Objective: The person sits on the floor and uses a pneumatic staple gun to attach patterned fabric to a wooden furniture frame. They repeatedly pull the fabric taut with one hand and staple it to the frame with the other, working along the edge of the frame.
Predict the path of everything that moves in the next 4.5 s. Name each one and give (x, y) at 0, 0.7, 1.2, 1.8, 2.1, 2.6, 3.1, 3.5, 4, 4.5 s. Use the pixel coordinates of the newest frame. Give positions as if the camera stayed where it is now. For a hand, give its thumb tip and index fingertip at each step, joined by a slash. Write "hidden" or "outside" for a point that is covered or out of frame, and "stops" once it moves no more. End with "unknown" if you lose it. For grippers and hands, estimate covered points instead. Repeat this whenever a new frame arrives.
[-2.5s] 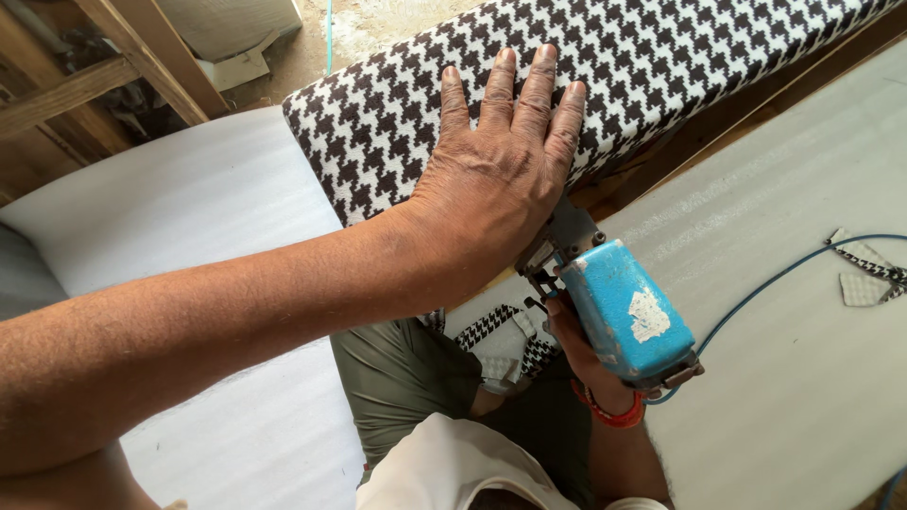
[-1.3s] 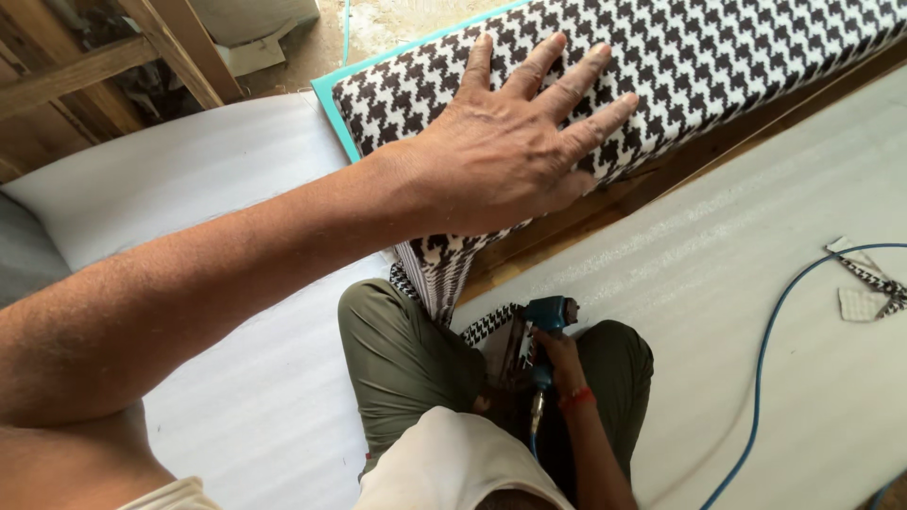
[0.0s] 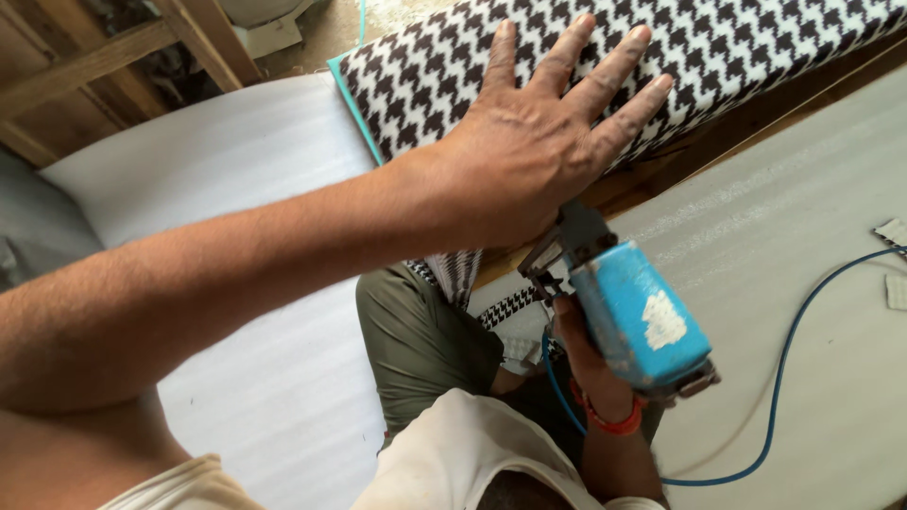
blue pneumatic staple gun: (626, 312) (655, 324) (615, 310) (597, 326) (605, 332) (599, 331) (570, 315) (525, 307) (518, 325) (518, 325)
black and white houndstooth fabric: (602, 78) (616, 72) (603, 78) (593, 84) (596, 81) (601, 77) (618, 54) (618, 54) (618, 54) (636, 41)
left hand: (528, 168)/(658, 78) (549, 185)/(627, 56) (503, 170)/(584, 93) (507, 183)/(589, 95) (508, 177)/(551, 105) (496, 206)/(557, 118) (490, 248)/(524, 142) (522, 280)/(625, 94) (548, 272)/(657, 92) (557, 265)/(662, 92)
right hand: (558, 305)/(569, 301) (575, 309)/(592, 304) (542, 310)/(555, 301) (529, 322)/(540, 321) (544, 334)/(550, 340) (542, 339)/(550, 334) (550, 344)/(564, 328) (513, 319)/(540, 284) (724, 172)/(708, 168) (773, 100)/(772, 119)

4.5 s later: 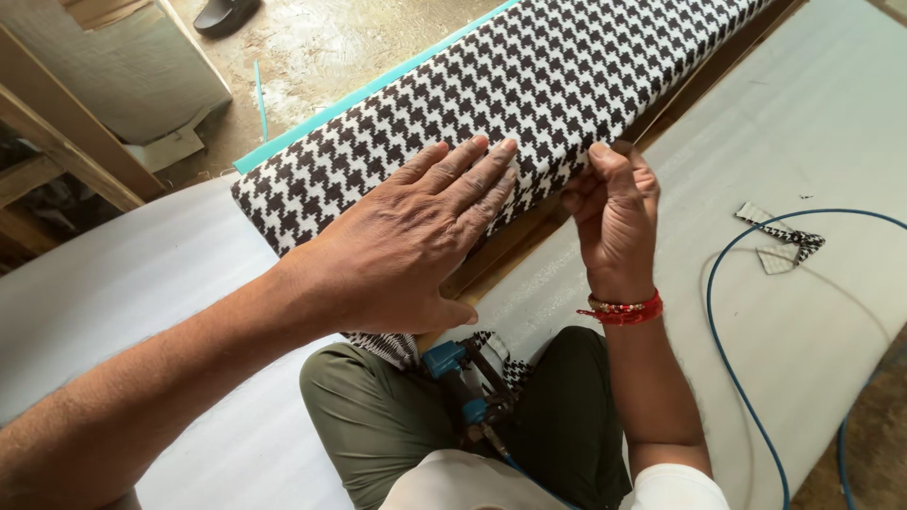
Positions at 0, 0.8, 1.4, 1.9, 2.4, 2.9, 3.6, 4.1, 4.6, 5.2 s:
black and white houndstooth fabric: (489, 120) (491, 126) (488, 121) (480, 138) (474, 151) (471, 150) (459, 155) (451, 157) (467, 161) (462, 144)
left hand: (471, 317)/(512, 161) (483, 183)/(441, 85) outside/(480, 18) (535, 17)/(529, 7) (557, 50)/(556, 13) (597, 122)/(625, 71) (596, 142)/(635, 100) (589, 144)/(631, 108) (572, 54)/(561, 11) (623, 92)/(608, 19)
right hand: (602, 148)/(607, 161) (563, 176)/(569, 177) (558, 180)/(565, 177) (550, 179)/(555, 183) (554, 178)/(556, 181) (556, 183)/(555, 184) (605, 157)/(588, 162) (602, 150)/(591, 150) (601, 141)/(605, 147) (604, 145)/(603, 150)

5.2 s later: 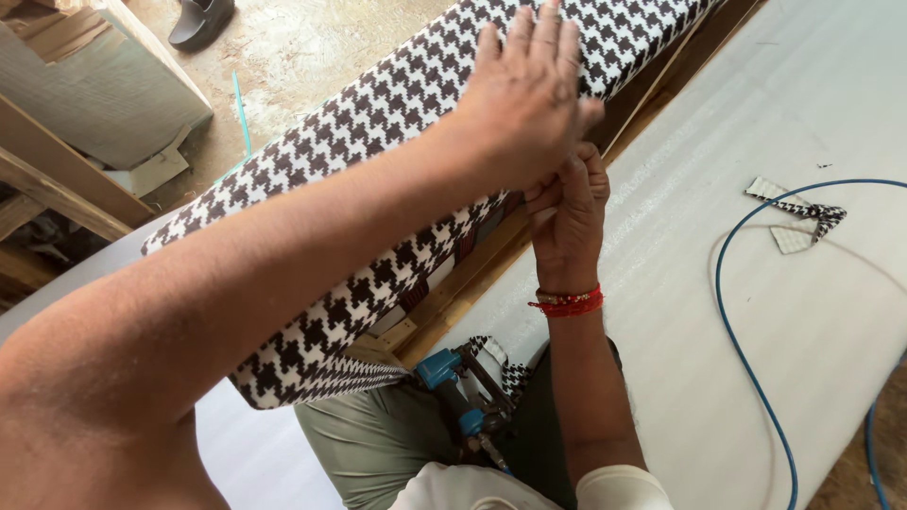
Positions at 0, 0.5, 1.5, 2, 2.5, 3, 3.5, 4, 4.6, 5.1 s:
blue pneumatic staple gun: (459, 387) (459, 387) (459, 387) (459, 387) (459, 387) (459, 387) (459, 387) (452, 377) (478, 344) (653, 229)
black and white houndstooth fabric: (425, 156) (440, 170) (423, 157) (449, 137) (441, 156) (415, 152) (404, 168) stops
right hand: (569, 149)/(569, 154) (566, 145)/(565, 152) (561, 144)/(560, 152) (556, 147)/(558, 161) (551, 154)/(555, 164) (556, 154)/(555, 157) (565, 148)/(558, 156) (446, 408)/(462, 366) (471, 367)/(479, 325) (575, 255)/(580, 253)

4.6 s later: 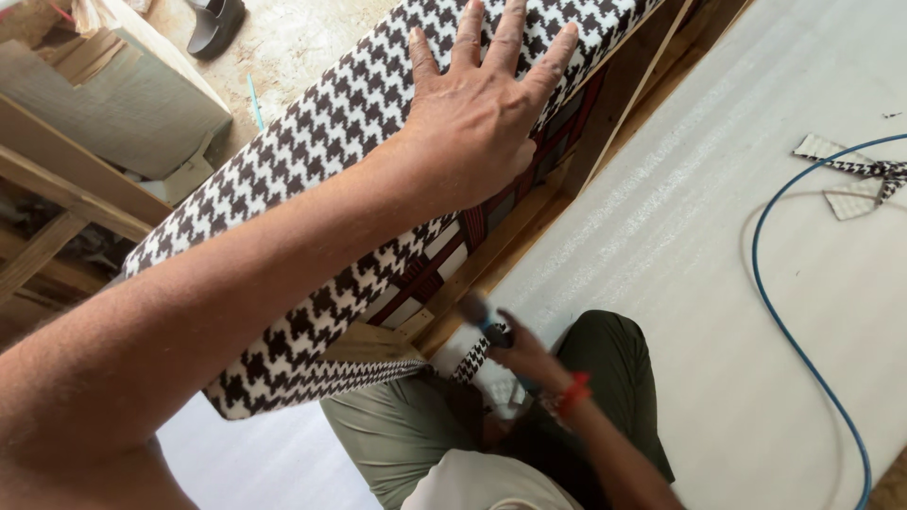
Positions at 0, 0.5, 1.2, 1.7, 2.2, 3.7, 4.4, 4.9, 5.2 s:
blue pneumatic staple gun: (496, 333) (655, 206) (615, 229) (620, 219) (625, 257) (604, 246) (592, 259) (583, 281) (610, 273)
black and white houndstooth fabric: (383, 163) (384, 162) (382, 156) (378, 150) (393, 154) stops
left hand: (491, 127)/(570, 25) (507, 140)/(570, 37) (503, 145)/(569, 40) (498, 151)/(561, 38) (489, 101)/(475, 21) (484, 176)/(524, 53) (460, 175)/(509, 73) (446, 176)/(511, 71) (457, 199)/(476, 69)
right hand: (491, 355)/(499, 312) (581, 238)/(587, 236) (556, 246)/(564, 229) (559, 252)/(566, 251) (568, 285)/(576, 287) (551, 267)/(558, 269) (532, 285)/(540, 284) (525, 286)/(533, 288) (546, 291)/(563, 268)

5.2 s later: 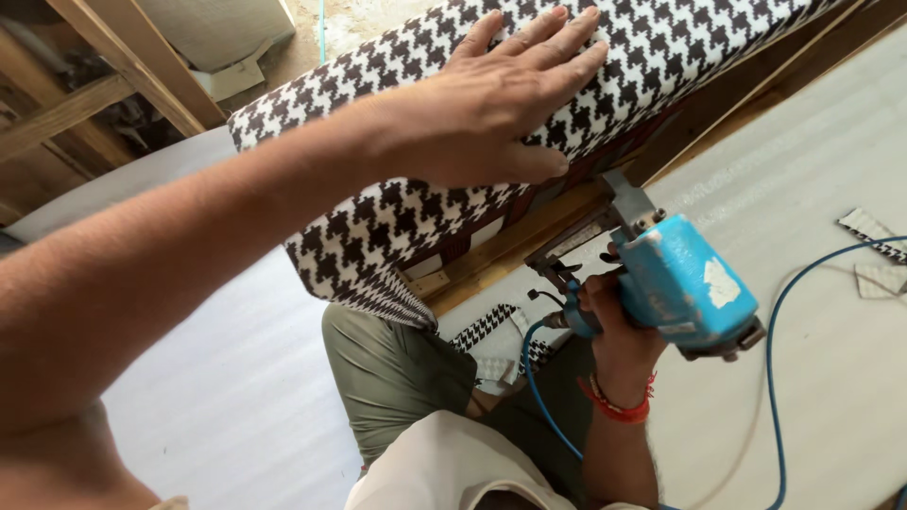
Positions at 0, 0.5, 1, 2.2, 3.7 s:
blue pneumatic staple gun: (663, 278) (624, 287) (608, 300) (661, 340) (661, 340)
black and white houndstooth fabric: (503, 99) (500, 106) (503, 105) (504, 106) (480, 111)
left hand: (546, 162)/(613, 34) (502, 157)/(619, 65) (498, 175)/(617, 64) (264, 216)/(350, 172) (292, 196)/(366, 160)
right hand: (590, 280)/(614, 262) (557, 291)/(566, 287) (540, 292)/(558, 277) (613, 190)/(699, 131) (422, 270)/(470, 198)

